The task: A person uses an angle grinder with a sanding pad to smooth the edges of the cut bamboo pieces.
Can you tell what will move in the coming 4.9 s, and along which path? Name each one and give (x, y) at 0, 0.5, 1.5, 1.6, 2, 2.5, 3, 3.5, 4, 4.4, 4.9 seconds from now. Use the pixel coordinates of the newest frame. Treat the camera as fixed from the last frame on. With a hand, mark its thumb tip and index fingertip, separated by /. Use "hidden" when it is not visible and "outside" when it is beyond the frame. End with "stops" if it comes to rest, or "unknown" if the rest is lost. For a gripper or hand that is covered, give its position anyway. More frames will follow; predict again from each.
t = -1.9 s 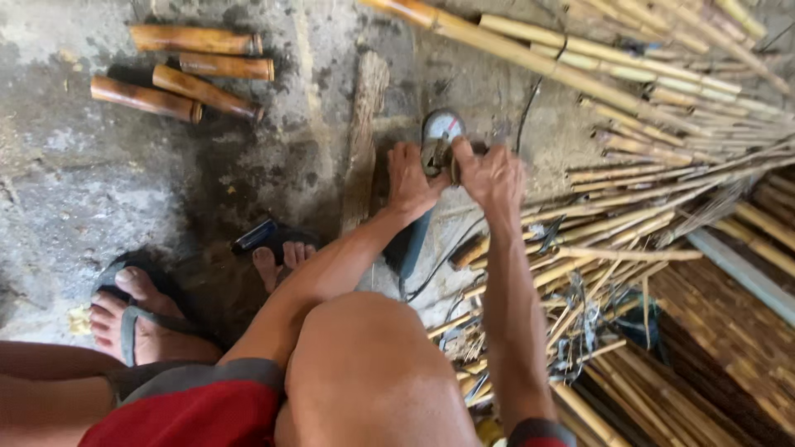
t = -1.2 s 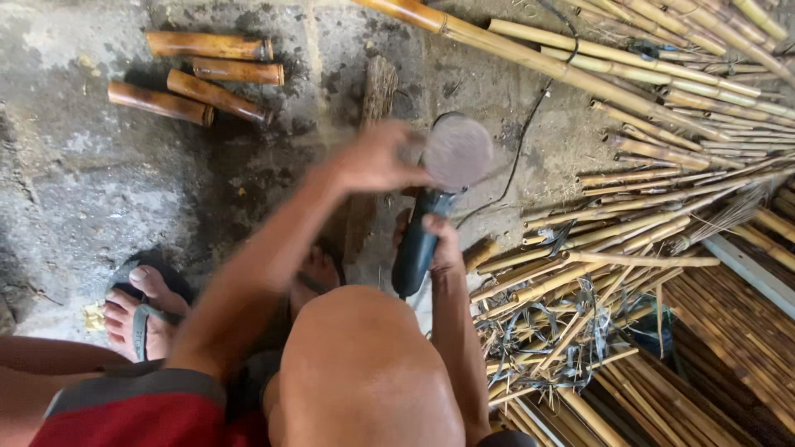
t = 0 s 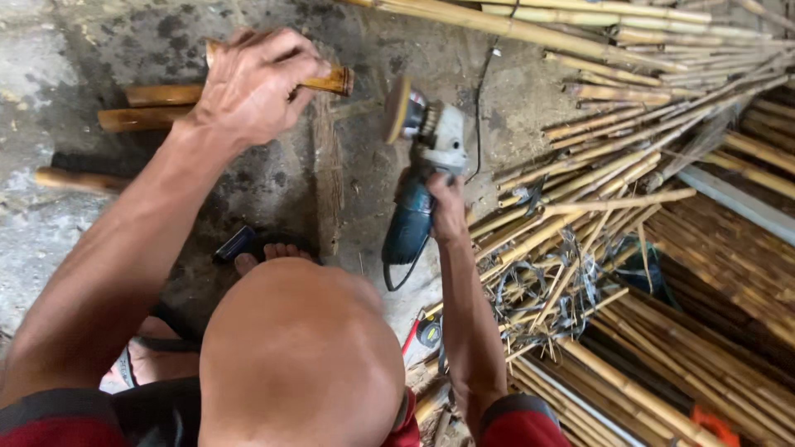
short golden bamboo piece: (281, 68) (296, 84) (304, 97) (307, 102) (307, 105) (299, 90) (307, 95) (296, 85) (301, 84) (316, 82) (305, 105)
left hand: (312, 88)/(320, 68) (327, 95)/(331, 97) (331, 112)/(347, 87) (332, 117)/(345, 94) (324, 118)/(340, 96) (331, 112)/(334, 99) (335, 115)/(338, 106) (337, 88)/(334, 99) (327, 90)/(336, 106) (334, 97)/(338, 78) (323, 120)/(342, 97)
right hand: (427, 174)/(422, 161) (390, 184)/(415, 149) (393, 189)/(416, 160) (396, 185)/(418, 153) (395, 188)/(414, 151) (394, 190)/(407, 172) (398, 185)/(411, 157) (393, 185)/(402, 165) (392, 191)/(407, 162) (396, 189)/(411, 165) (400, 188)/(416, 152)

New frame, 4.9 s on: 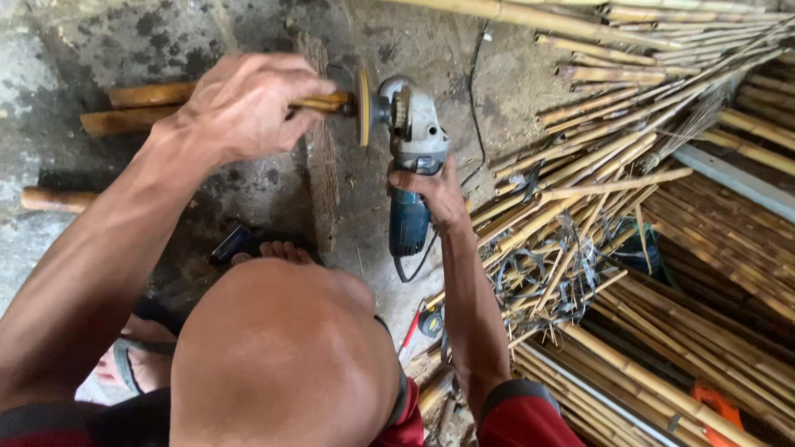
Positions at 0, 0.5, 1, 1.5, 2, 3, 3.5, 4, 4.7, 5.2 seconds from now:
short golden bamboo piece: (291, 98) (306, 91) (303, 122) (177, 47) (205, 65) stops
short slotted golden bamboo piece: (157, 94) (157, 94) (157, 94) (157, 94) (170, 111) (307, 114) (302, 97) (301, 100) (304, 89) (303, 85)
left hand: (311, 112)/(330, 87) (316, 106)/(330, 85) (321, 109)/(333, 117) (226, 69)/(216, 36) (177, 102)/(181, 101) (327, 119)/(309, 120) (314, 114)/(321, 85) (326, 114)/(318, 101) (326, 89)/(317, 102) (314, 90)/(310, 69)
right hand: (393, 179)/(409, 142) (390, 177)/(403, 150) (388, 172)/(399, 160) (389, 178)/(402, 159) (390, 182)/(400, 163) (388, 181)/(409, 148) (382, 188)/(394, 162) (381, 181)/(396, 148) (382, 181)/(390, 156) (391, 172)/(398, 145)

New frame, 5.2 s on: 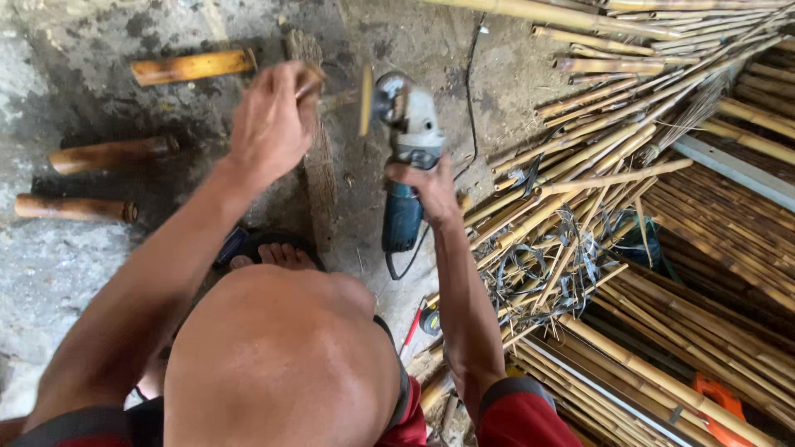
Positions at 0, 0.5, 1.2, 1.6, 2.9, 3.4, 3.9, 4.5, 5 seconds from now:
angle grinder with sanding pad: (409, 158) (466, 129) (406, 153) (392, 153) (398, 156) (389, 157) (396, 154) (397, 160) (394, 164)
short slotted golden bamboo piece: (296, 87) (381, 206) (254, 56) (266, 76) (280, 76) (269, 65) (275, 75) (284, 81) (282, 83)
weathered wooden stick: (318, 145) (380, 190) (412, 230) stops
left hand: (308, 90)/(303, 68) (395, 217)/(372, 192) (275, 80)/(280, 33) (273, 91)/(293, 53) (290, 86)/(306, 58) (286, 71)/(289, 51) (283, 73)/(300, 61) (292, 88)/(306, 66) (291, 87)/(306, 71)
right hand: (388, 171)/(395, 144) (432, 146)/(451, 118) (383, 169)/(400, 137) (370, 167)/(383, 130) (374, 170)/(381, 157) (362, 171)/(369, 142) (375, 172)/(398, 119) (374, 176)/(382, 153) (371, 180)/(380, 160)

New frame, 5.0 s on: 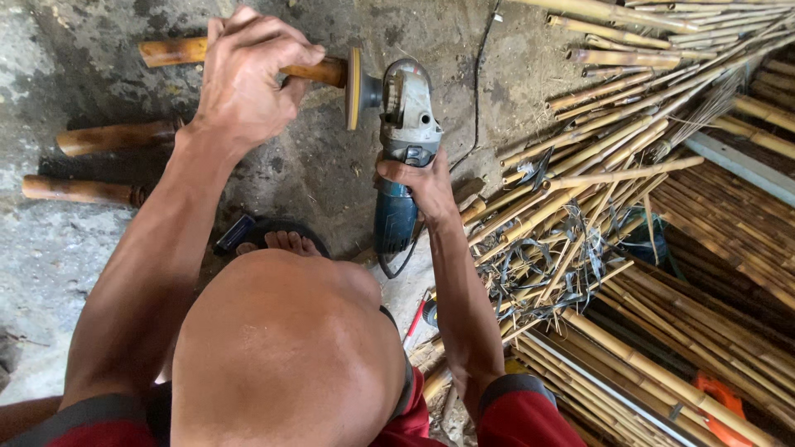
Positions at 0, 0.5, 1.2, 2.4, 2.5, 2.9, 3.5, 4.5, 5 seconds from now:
angle grinder with sanding pad: (404, 154) (408, 153) (404, 155) (416, 152) (415, 154) (411, 149) (418, 147) (414, 140) (423, 139)
left hand: (302, 71)/(317, 55) (308, 70)/(303, 57) (309, 67)/(307, 55) (299, 79)/(308, 37) (303, 71)/(311, 39) (305, 76)/(318, 49) (314, 73)/(316, 49) (296, 82)/(312, 54) (308, 81)/(310, 53)
right hand: (380, 170)/(390, 149) (379, 169)/(390, 139) (380, 170)/(389, 149) (391, 167)/(404, 140) (392, 168)/(404, 141) (386, 165)/(396, 147) (392, 159)/(401, 138) (387, 158)/(432, 143) (393, 156)/(429, 121)

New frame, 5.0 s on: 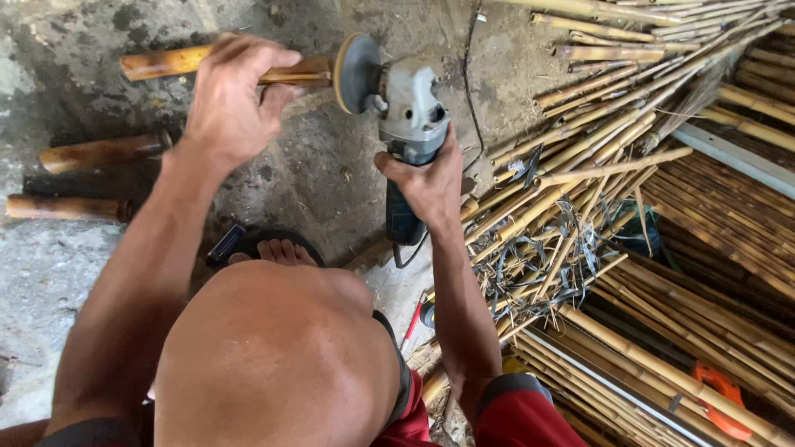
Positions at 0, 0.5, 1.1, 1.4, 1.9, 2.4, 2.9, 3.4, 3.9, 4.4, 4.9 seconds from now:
angle grinder with sanding pad: (409, 140) (406, 153) (405, 160) (401, 157) (403, 157) (395, 165) (399, 164) (403, 160) (400, 162) (398, 161) (396, 158)
short slotted golden bamboo piece: (281, 72) (280, 117) (161, 88) stops
short dark-ended bamboo piece: (106, 153) (106, 153) (88, 164) (86, 175) (180, 119) (277, 102) (285, 98) (284, 87) (274, 81) (274, 81) (271, 76)
left hand: (292, 87)/(292, 59) (283, 102)/(279, 131) (163, 161)/(73, 114) (166, 181)/(102, 147) (206, 120)/(222, 109) (298, 112)/(287, 107) (298, 109)/(302, 87) (301, 102)/(304, 78) (279, 97)/(300, 77) (282, 89)/(297, 87) (287, 85)/(299, 78)
right hand: (380, 159)/(415, 122) (380, 171)/(393, 132) (382, 170)/(391, 158) (378, 169)/(401, 140) (384, 173)/(391, 151) (376, 183)/(400, 145) (377, 180)/(391, 146) (381, 173)/(392, 137) (377, 182)/(400, 135) (373, 177)/(383, 146) (373, 174)/(379, 153)

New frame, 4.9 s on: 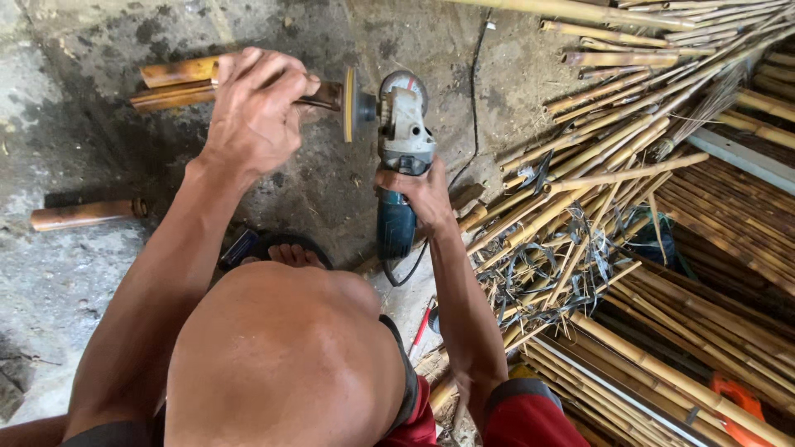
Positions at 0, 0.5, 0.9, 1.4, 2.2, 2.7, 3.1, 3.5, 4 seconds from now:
short dark-ended bamboo piece: (281, 87) (283, 73) (286, 72) (284, 74) (285, 78) (281, 73) (278, 73) (271, 73) (278, 76)
left hand: (297, 95)/(308, 88) (295, 87)/(307, 83) (297, 87)/(305, 84) (294, 91)/(302, 85) (292, 96)/(300, 88) (289, 92)/(288, 80) (302, 86)/(289, 74) (292, 66)/(292, 80) (296, 72)/(301, 90)
right hand: (380, 180)/(386, 160) (386, 169)/(396, 130) (382, 166)/(395, 141) (382, 176)/(394, 143) (387, 180)/(401, 141) (384, 182)/(410, 135) (382, 185)/(408, 138) (388, 182)/(410, 137) (382, 176)/(390, 145)

